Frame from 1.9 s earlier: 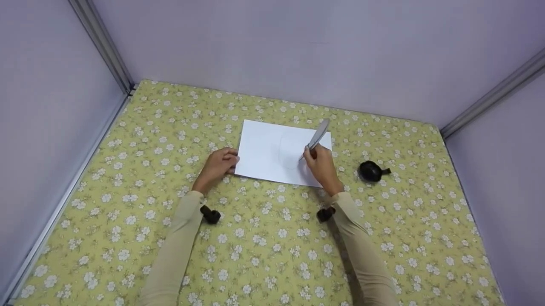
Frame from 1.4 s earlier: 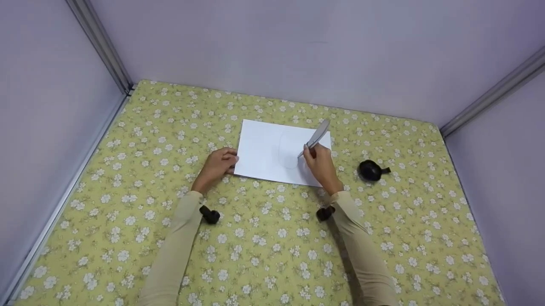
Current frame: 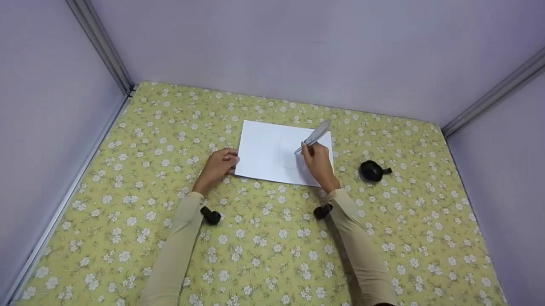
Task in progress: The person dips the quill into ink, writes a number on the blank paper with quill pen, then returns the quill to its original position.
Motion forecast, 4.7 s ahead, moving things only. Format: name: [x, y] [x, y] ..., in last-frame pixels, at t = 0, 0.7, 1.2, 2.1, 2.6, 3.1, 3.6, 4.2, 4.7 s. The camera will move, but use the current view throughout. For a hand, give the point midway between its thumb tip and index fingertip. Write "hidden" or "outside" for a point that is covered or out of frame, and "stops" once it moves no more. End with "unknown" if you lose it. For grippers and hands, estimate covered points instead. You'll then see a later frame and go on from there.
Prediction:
silver feather quill pen: [315, 135] [312, 135] [309, 135] [304, 136] [303, 135] [301, 135] [300, 135] [302, 134] [316, 137]
right hand: [302, 146] [299, 145] [297, 144] [292, 143] [291, 143] [288, 143] [287, 145] [288, 142] [305, 138]

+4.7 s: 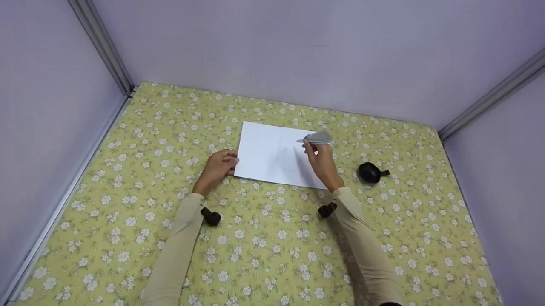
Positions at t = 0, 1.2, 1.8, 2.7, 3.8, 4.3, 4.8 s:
silver feather quill pen: [315, 139] [335, 147] [344, 153] [359, 162] [376, 174] [388, 181] [391, 188]
right hand: [304, 140] [324, 147] [333, 149] [348, 154] [366, 162] [376, 167] [382, 172]

